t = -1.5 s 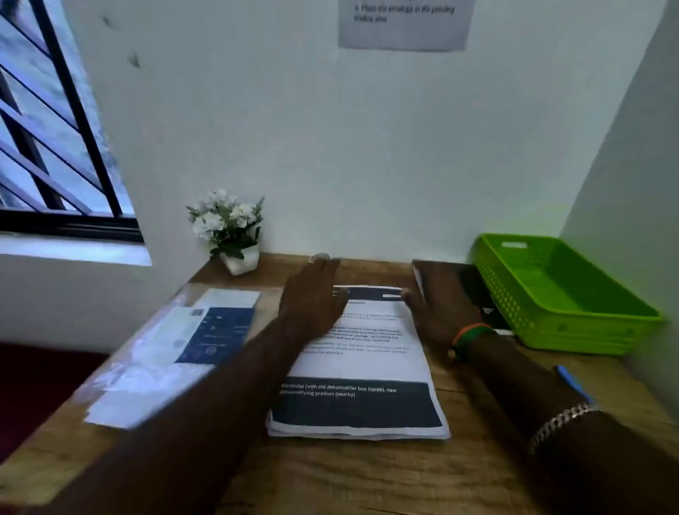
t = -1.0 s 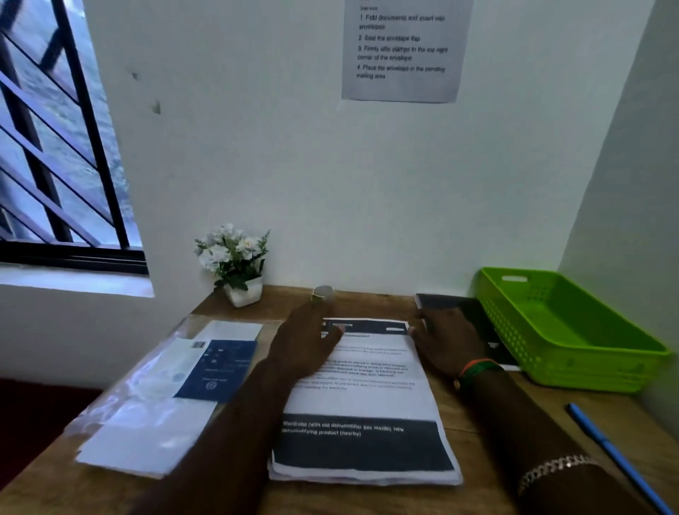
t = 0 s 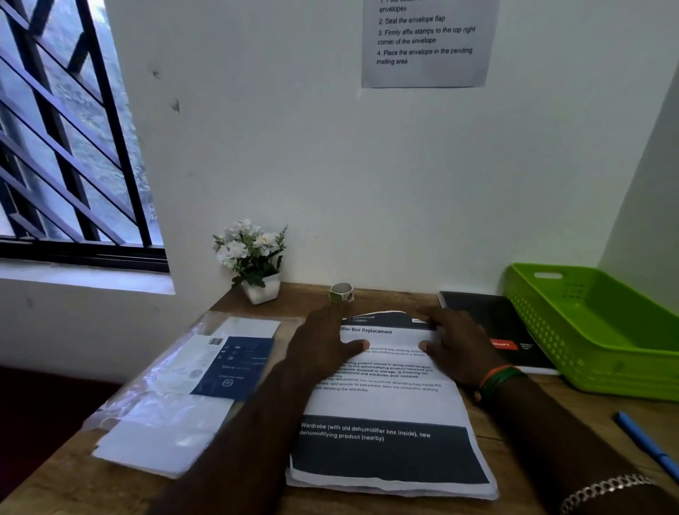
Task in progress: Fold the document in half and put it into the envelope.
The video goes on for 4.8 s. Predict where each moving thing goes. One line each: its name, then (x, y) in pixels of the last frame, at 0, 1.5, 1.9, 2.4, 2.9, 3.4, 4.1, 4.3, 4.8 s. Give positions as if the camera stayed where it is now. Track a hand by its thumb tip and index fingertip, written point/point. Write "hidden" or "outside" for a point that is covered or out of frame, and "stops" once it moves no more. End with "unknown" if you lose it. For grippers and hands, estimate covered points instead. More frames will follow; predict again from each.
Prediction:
printed paper sheet: (386, 391) (388, 403) stops
left hand: (368, 339)/(349, 302) (368, 359)/(369, 327) (359, 350)/(355, 348) (387, 361)/(367, 339) (387, 361)/(361, 333) (389, 360)/(364, 333) (380, 329)/(374, 329) (342, 337)/(333, 336) (348, 330)/(344, 330)
right hand: (420, 344)/(416, 309) (412, 352)/(406, 344) (411, 349)/(391, 341) (405, 352)/(405, 343) (403, 351)/(406, 335) (410, 344)/(411, 333) (409, 341)/(411, 340) (407, 344)/(410, 343) (420, 339)/(420, 337)

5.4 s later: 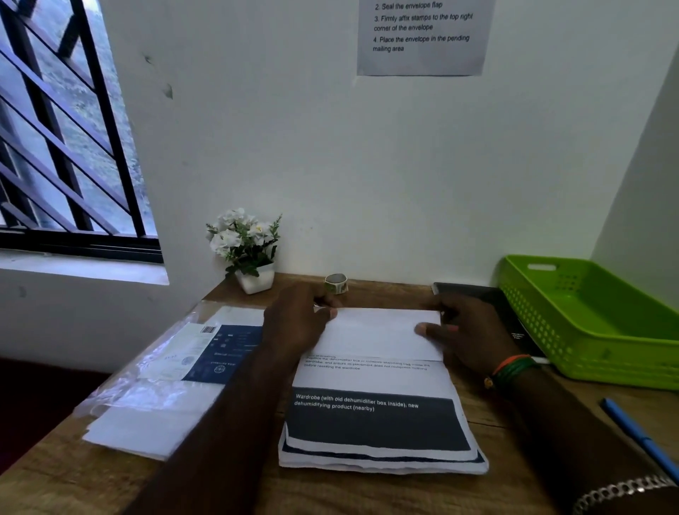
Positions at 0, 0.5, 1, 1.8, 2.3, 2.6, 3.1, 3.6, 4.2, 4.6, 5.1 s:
printed paper sheet: (377, 374) (386, 368) (390, 366) (379, 365) (375, 363) (380, 365) (382, 366) (391, 351) (383, 343) (379, 350) (380, 357)
left hand: (337, 309)/(339, 305) (352, 347)/(354, 334) (383, 359)/(361, 336) (383, 354)/(375, 328) (362, 333)/(336, 312) (386, 352)/(369, 322) (385, 315)/(378, 313) (362, 306)/(354, 304) (348, 303)/(347, 298) (347, 343)/(344, 335) (366, 376)/(356, 353)
right hand: (419, 327)/(421, 311) (435, 349)/(430, 344) (408, 350)/(406, 340) (386, 342)/(379, 337) (402, 342)/(399, 335) (391, 344)/(389, 324) (392, 329)/(393, 330) (412, 321)/(416, 325) (428, 316)/(432, 314) (431, 342)/(434, 338) (397, 367)/(400, 351)

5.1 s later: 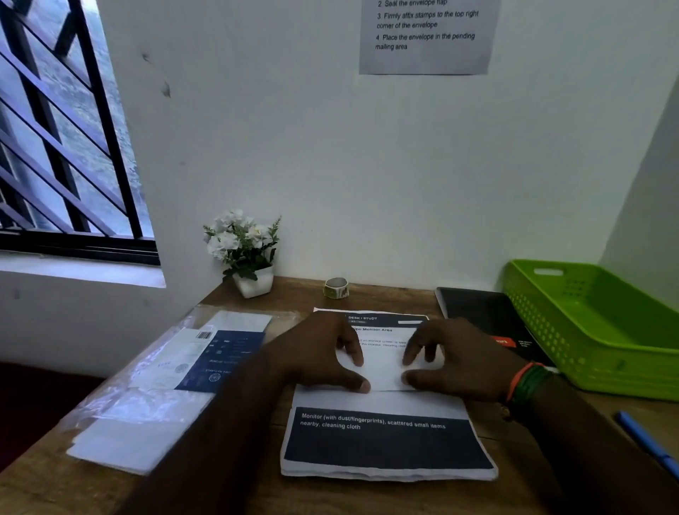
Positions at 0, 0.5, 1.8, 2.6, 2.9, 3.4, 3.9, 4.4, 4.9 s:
printed paper sheet: (384, 366) (380, 366) (391, 364) (389, 358) (383, 357) (387, 353) (376, 361) (365, 363) (388, 366)
white envelope: (156, 406) (156, 406) (156, 406) (156, 406) (156, 406) (156, 406) (156, 406) (156, 406) (129, 415)
left hand: (369, 386)/(359, 362) (387, 371)/(375, 356) (387, 368)/(357, 339) (400, 323)/(399, 322) (367, 330)/(356, 338) (327, 327)/(329, 326) (330, 345)/(334, 347) (148, 382)/(167, 378) (109, 388)/(143, 384)
right hand: (403, 378)/(405, 360) (382, 369)/(380, 343) (403, 353)/(409, 340) (403, 333)/(410, 332) (420, 333)/(423, 330) (440, 329)/(439, 331) (420, 359)/(416, 365) (311, 382)/(311, 379) (138, 456)/(150, 439)

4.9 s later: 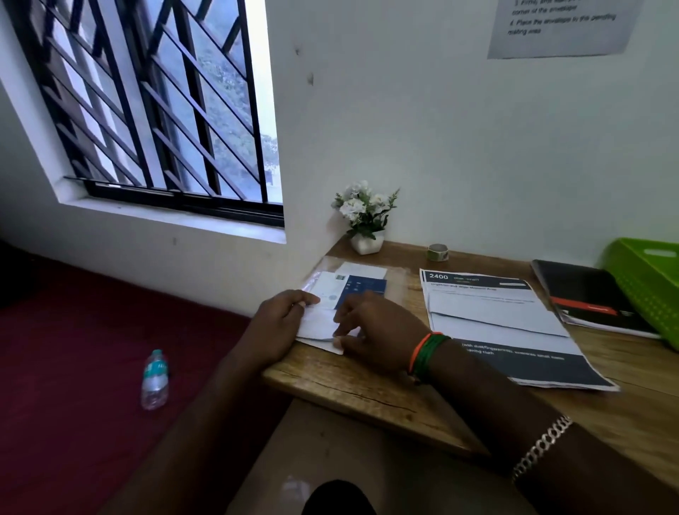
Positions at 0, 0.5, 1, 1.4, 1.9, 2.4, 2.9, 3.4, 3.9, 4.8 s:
printed paper sheet: (490, 311) (490, 311) (490, 311) (490, 311) (490, 311) (490, 311) (490, 311) (502, 314) (590, 262) (528, 284)
white envelope: (324, 316) (326, 278) (424, 240) (445, 276) (445, 274) (451, 281) (443, 278) (426, 272) (416, 266) (436, 274)
left hand: (300, 301)/(318, 302) (337, 274)/(295, 228) (470, 276)/(474, 176) (471, 313)/(490, 235) (466, 303)/(481, 243) (486, 318)/(489, 247) (475, 310)/(472, 254) (463, 304)/(455, 248) (457, 293)/(441, 235) (477, 306)/(467, 244)
right hand: (333, 341)/(334, 334) (347, 246)/(343, 263) (509, 226)/(523, 200) (531, 278)/(514, 271) (520, 280)/(508, 280) (521, 295)/(511, 274) (525, 298)/(531, 284) (537, 319)/(536, 302) (634, 261)/(638, 258) (563, 265)/(561, 259)

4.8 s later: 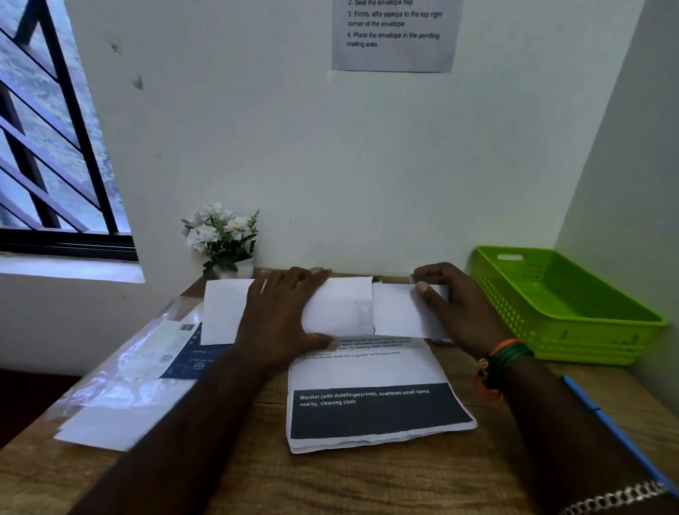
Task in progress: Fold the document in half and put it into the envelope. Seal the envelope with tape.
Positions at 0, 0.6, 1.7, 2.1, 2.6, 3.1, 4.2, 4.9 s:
white envelope: (289, 310) (286, 309) (304, 314) (317, 303) (378, 271) (349, 287) (340, 342) (340, 342)
small roll of sticker tape: (317, 273) (317, 273) (317, 273) (317, 273) (317, 273) (317, 273) (317, 273) (356, 277)
left hand: (339, 341)/(327, 269) (339, 337)/(323, 268) (360, 339)/(348, 288) (375, 332)/(356, 274) (377, 272)/(368, 253) (294, 258)/(298, 248) (291, 298)/(298, 271) (345, 291)/(340, 294)
right hand: (420, 284)/(418, 277) (409, 290)/(406, 287) (384, 303)/(395, 293) (392, 290)/(405, 273) (384, 282)/(389, 286) (437, 274)/(444, 264) (406, 317)/(405, 320) (393, 295)/(392, 295)

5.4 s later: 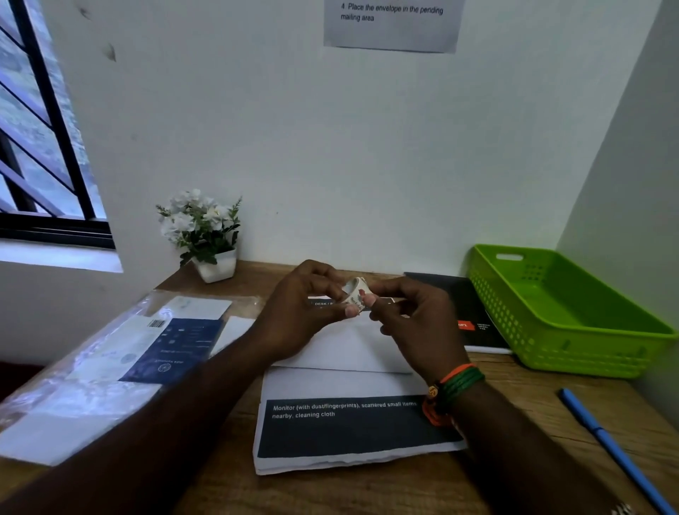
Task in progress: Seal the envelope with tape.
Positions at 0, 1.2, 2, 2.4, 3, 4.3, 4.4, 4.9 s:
white envelope: (324, 345) (324, 345) (324, 345) (308, 348) (303, 363) stops
small roll of sticker tape: (356, 294) (352, 299) (288, 276) (284, 282) stops
small red and white sticker: (363, 298) (383, 289) (416, 308) (411, 317) (395, 337) (385, 344) stops
left hand: (355, 312)/(348, 305) (354, 313)/(346, 316) (301, 287)/(301, 248) (379, 382)/(368, 325) (387, 395)/(370, 331) (387, 396)/(377, 339) stops
right hand: (366, 295)/(368, 289) (388, 281)/(391, 289) (415, 303)/(421, 295) (411, 312)/(413, 314) (399, 328)/(399, 329) (385, 340)/(388, 343) (385, 342)/(393, 329) (417, 319)/(407, 322)

